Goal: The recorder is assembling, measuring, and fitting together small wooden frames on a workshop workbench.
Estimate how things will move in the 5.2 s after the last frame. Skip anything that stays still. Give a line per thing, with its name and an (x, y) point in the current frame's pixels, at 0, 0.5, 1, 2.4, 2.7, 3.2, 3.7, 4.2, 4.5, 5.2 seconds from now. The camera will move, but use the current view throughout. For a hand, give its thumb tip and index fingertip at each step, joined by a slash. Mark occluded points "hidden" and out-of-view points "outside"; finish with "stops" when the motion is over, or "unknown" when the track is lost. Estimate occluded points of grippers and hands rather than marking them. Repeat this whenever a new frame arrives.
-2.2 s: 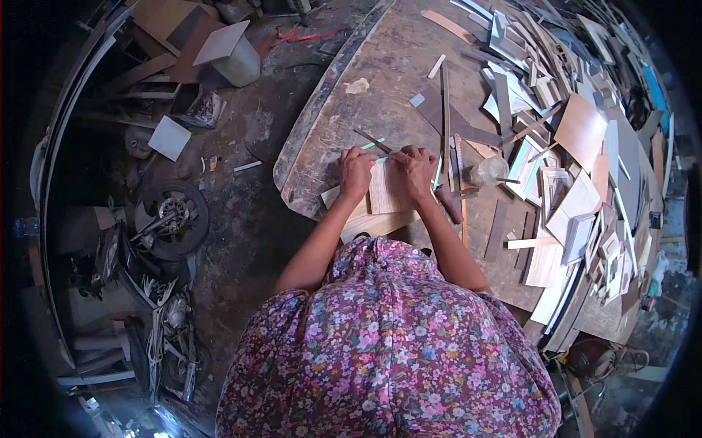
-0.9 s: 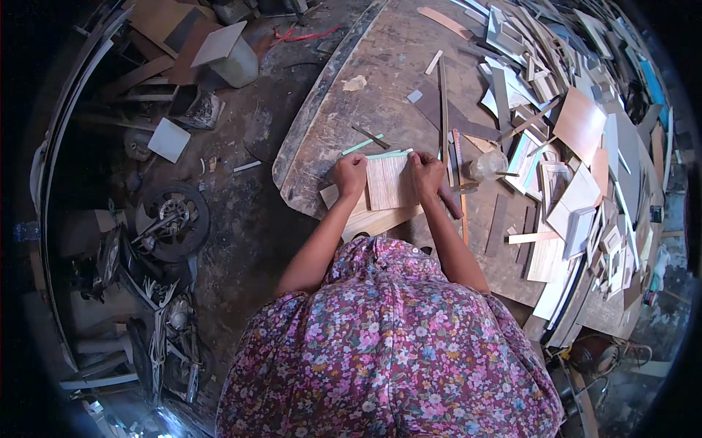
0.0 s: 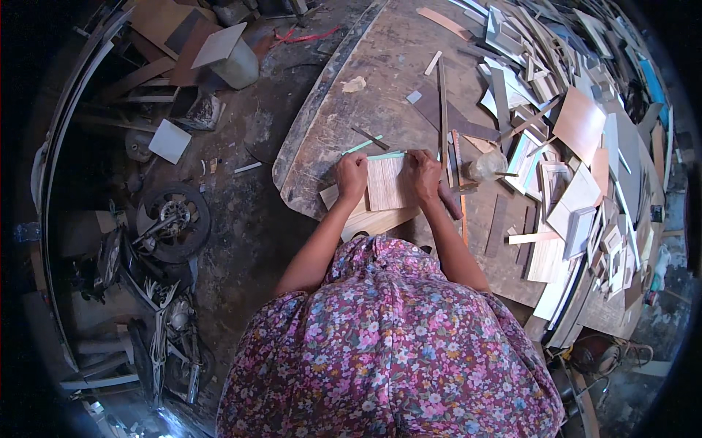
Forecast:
short mint-green strip: (386, 155) (387, 156) (387, 156) (375, 157) (376, 158) (376, 158) (377, 156) (384, 157) (392, 155) (401, 154)
left hand: (364, 160)/(361, 159) (363, 170)/(364, 157) (364, 172)/(367, 161) (365, 164)/(360, 143) (364, 160)/(358, 141) (366, 160)/(361, 145) (369, 161)/(368, 145) (373, 160)/(369, 142) (387, 159)/(384, 141) (394, 158)/(392, 140)
right hand: (412, 158)/(410, 152) (416, 169)/(412, 152) (412, 168)/(409, 152) (384, 170)/(385, 152) (385, 159)/(387, 155) (385, 159)/(386, 156) (382, 159)/(382, 156) (403, 154)/(402, 149) (399, 158)/(400, 154) (410, 156)/(411, 152)

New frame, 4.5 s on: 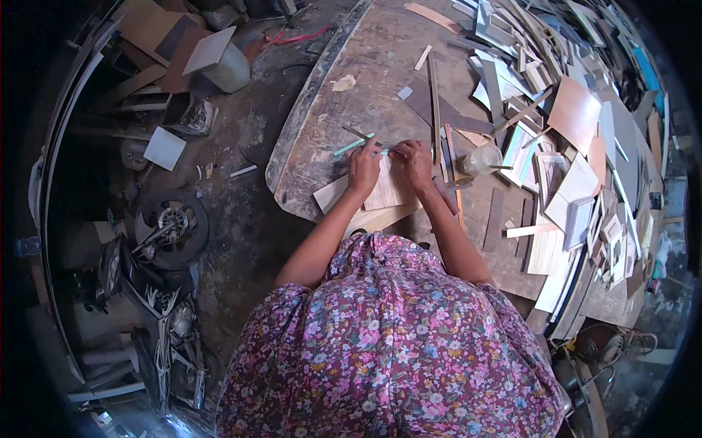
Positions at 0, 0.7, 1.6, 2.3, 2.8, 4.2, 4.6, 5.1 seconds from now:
left hand: (381, 156)/(377, 139) (388, 155)/(385, 137) (389, 151)/(387, 139) (369, 164)/(369, 156) (361, 168)/(361, 156) (360, 168)/(358, 164) (359, 171)/(358, 162) (369, 175)/(367, 158)
right hand: (392, 155)/(393, 151) (404, 152)/(405, 148) (406, 147)/(405, 147) (399, 167)/(396, 152) (388, 169)/(388, 151) (405, 161)/(407, 150) (406, 162)/(408, 150) (376, 173)/(379, 153)

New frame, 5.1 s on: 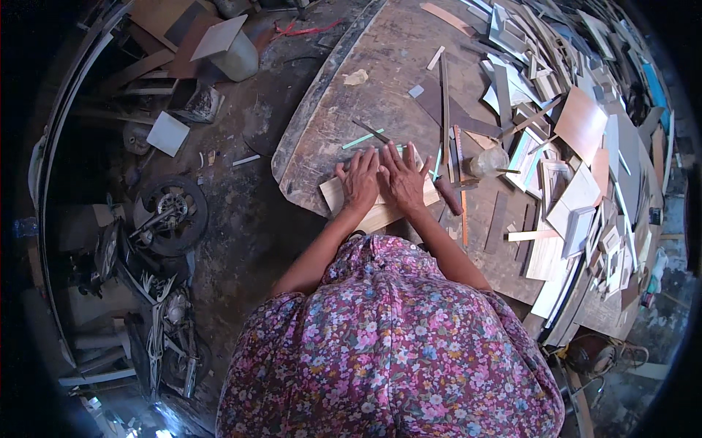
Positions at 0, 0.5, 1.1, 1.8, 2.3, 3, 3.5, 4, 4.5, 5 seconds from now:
short mint-green strip: (384, 150) (384, 150) (385, 150) (389, 149) (403, 164) stops
small wood-grain panel: (384, 182) (382, 181) (383, 182) (384, 182) (396, 169) (390, 180) stops
left hand: (375, 170)/(374, 154) (378, 169)/(376, 153) (381, 168)/(380, 152) (380, 161)/(378, 140) (398, 206)/(381, 157) (416, 189)/(421, 157) (457, 213)/(461, 211) (516, 231)/(517, 229) (537, 215)/(534, 213) (575, 231)/(573, 227)
right hand: (383, 169)/(387, 149) (382, 170)/(386, 151) (384, 168)/(390, 148) (390, 160)/(404, 141) (402, 172)/(416, 156) (423, 185)/(430, 164) (462, 214)/(469, 203) (511, 236)/(520, 228) (532, 218)/(540, 209) (574, 236)/(579, 230)

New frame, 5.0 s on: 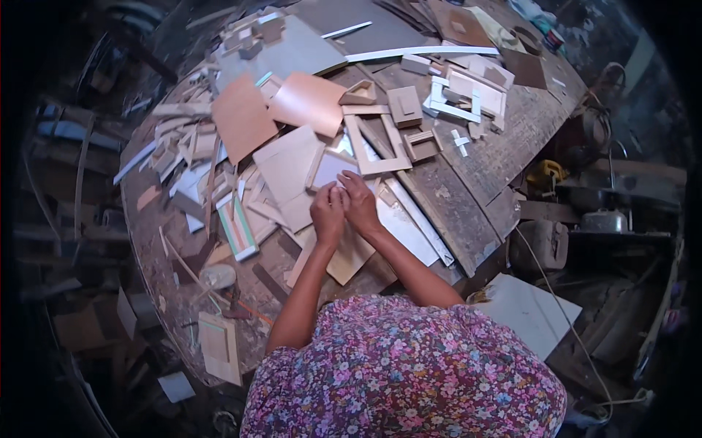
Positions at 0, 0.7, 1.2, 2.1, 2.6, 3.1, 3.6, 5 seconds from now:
small white rectangular block: hidden hidden (438, 129) (353, 172) (295, 220) (317, 224) (339, 228) hidden
large pale plywood board: (288, 173) (288, 173) (288, 173) (288, 173) (291, 178) (314, 140) (342, 139) (324, 135)
wooden frame with lavender panel: (332, 171) (332, 171) (332, 171) (332, 171) (332, 171) (341, 175) (361, 160) (351, 157)
left hand: (333, 190)/(334, 184) (435, 123)/(426, 103) (433, 121)/(421, 117) (347, 198)/(350, 186) (292, 238)/(291, 232) (293, 226)/(283, 222) (282, 215)/(270, 213) (276, 211)/(269, 204)
right hand: (341, 190)/(341, 177) (433, 129)/(432, 127) (436, 124)/(439, 126) (362, 186)/(368, 166) (291, 220)/(288, 210) (306, 195)/(309, 173) (325, 161)/(327, 138) (284, 220)/(289, 218)

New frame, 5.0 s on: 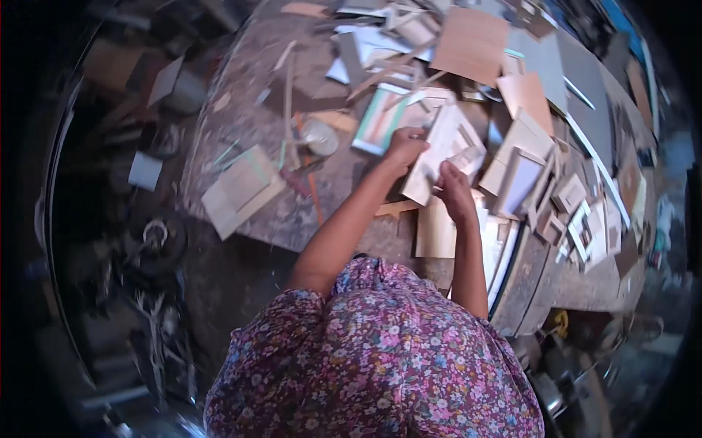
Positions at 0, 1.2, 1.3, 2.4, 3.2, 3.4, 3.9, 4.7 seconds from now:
long flat sanding stick: (431, 154) (293, 192) (293, 191) (282, 183) (283, 180) (287, 189) (282, 186) (276, 174)
left hand: (428, 148)/(423, 134) (273, 191)/(270, 176) (275, 193)/(272, 177) (275, 195)/(274, 180) (276, 189)/(278, 177) stops
right hand: (438, 166)/(433, 165) (289, 191)/(289, 157) (287, 187)/(278, 156) (277, 179)/(262, 150) (275, 175)/(258, 147) (278, 182)/(262, 154) (273, 175)/(258, 153) (269, 168)/(255, 146)

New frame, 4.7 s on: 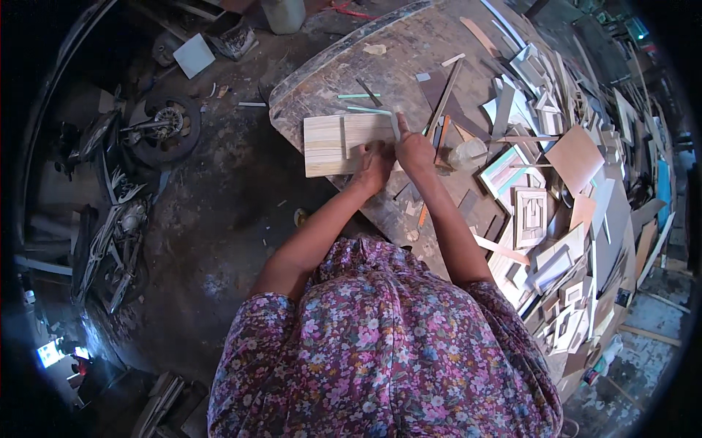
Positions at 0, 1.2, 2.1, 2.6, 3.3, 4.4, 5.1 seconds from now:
long flat sanding stick: (404, 151) (407, 166) (404, 144) (409, 166) (404, 150) (409, 181) (412, 202)
left hand: (389, 160)/(394, 154) (389, 162)/(395, 154) (388, 161)/(395, 153) (385, 164)/(393, 156) (389, 163)/(394, 155) (387, 154)/(387, 148) (383, 151)/(391, 139)
right hand: (402, 142)/(402, 113) (406, 155)/(404, 125) (403, 136)/(403, 106) (407, 157)/(406, 126) (404, 142)/(402, 113) (410, 169)/(406, 140) (412, 190)/(409, 160)

